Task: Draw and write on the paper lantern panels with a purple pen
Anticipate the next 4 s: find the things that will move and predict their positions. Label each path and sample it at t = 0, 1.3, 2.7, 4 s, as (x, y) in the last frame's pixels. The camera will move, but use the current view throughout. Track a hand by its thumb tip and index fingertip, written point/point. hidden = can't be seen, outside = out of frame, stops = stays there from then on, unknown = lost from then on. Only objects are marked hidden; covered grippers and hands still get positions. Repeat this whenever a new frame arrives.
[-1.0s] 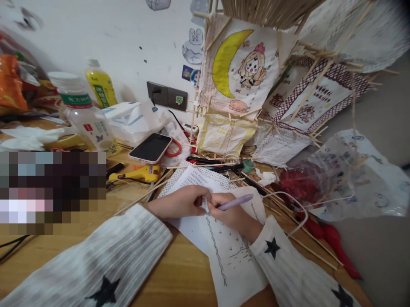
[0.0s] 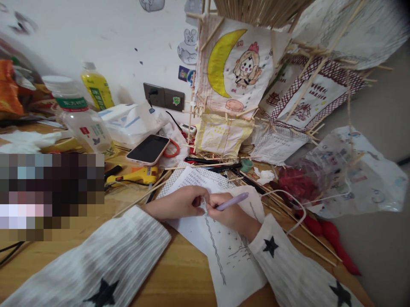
purple pen: (230, 203) (261, 195) (280, 195) (239, 209)
white paper panel with boat drawing and wavy border: (233, 246) (230, 220) (224, 200) (224, 203)
left hand: (201, 213)/(206, 208) (206, 185)/(204, 176) (213, 186)/(209, 183) (202, 216)/(203, 207)
right hand: (207, 207)/(218, 211) (244, 185)/(245, 175) (265, 176)/(245, 171) (210, 214)/(217, 213)

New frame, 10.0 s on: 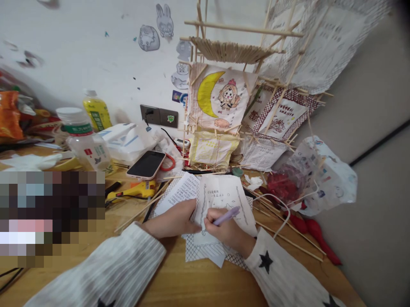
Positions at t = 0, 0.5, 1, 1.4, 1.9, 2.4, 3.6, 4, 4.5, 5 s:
purple pen: (225, 217) (225, 216) (234, 209) (270, 201) (277, 193) (263, 197) (234, 215) (230, 218) stops
white paper panel with boat drawing and wavy border: (222, 207) (222, 208) (221, 208) (221, 207) (222, 206) (215, 201) hidden (221, 200) stops
left hand: (199, 228)/(202, 215) (198, 229)/(202, 215) (198, 228)/(202, 214) (205, 204)/(193, 212) (201, 193)/(204, 196) (188, 180)/(208, 188) unknown
right hand: (206, 222)/(215, 227) (207, 222)/(216, 227) (213, 209)/(221, 218) (255, 180)/(251, 180) (257, 177)/(242, 176) (241, 189)/(233, 180) (206, 218)/(215, 223) (209, 222)/(218, 228) stops

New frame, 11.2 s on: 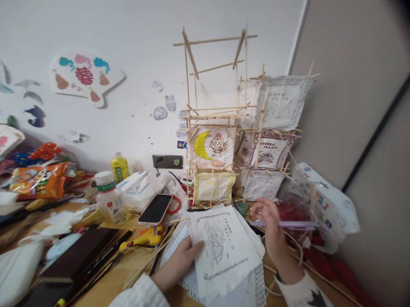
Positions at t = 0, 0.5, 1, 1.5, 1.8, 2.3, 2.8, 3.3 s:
purple pen: (285, 225) (256, 225) (247, 235) (236, 253) (253, 243) (253, 246) (247, 249) (245, 254)
white paper panel with boat drawing and wavy border: (222, 249) (227, 260) (229, 272) (212, 282) (208, 281) (212, 281) (210, 287) (211, 290)
left hand: (208, 240)/(210, 241) (211, 290)/(219, 262) (212, 248)/(209, 233) unknown
right hand: (264, 208)/(256, 207) (243, 214)/(239, 215) (233, 224)/(230, 219) (221, 244)/(217, 235) (230, 228)/(226, 229) (228, 247)/(237, 251) (229, 251)/(238, 259) (229, 252)/(238, 261)

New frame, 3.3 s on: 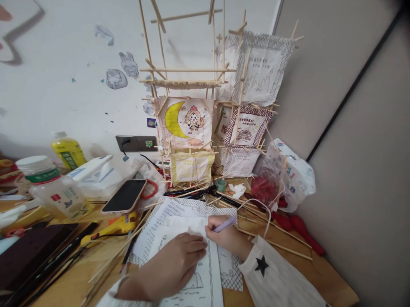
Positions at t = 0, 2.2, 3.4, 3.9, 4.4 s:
purple pen: (223, 226) (231, 216) (231, 221) stops
white paper panel with boat drawing and wavy border: (190, 264) (189, 246) (189, 274) stops
left hand: (197, 264)/(216, 258) (199, 254)/(212, 248) (202, 257)/(209, 249) (202, 260)/(210, 252) (204, 263)/(209, 258)
right hand: (208, 227)/(216, 233) (209, 217)/(214, 222) (212, 222)/(223, 228) stops

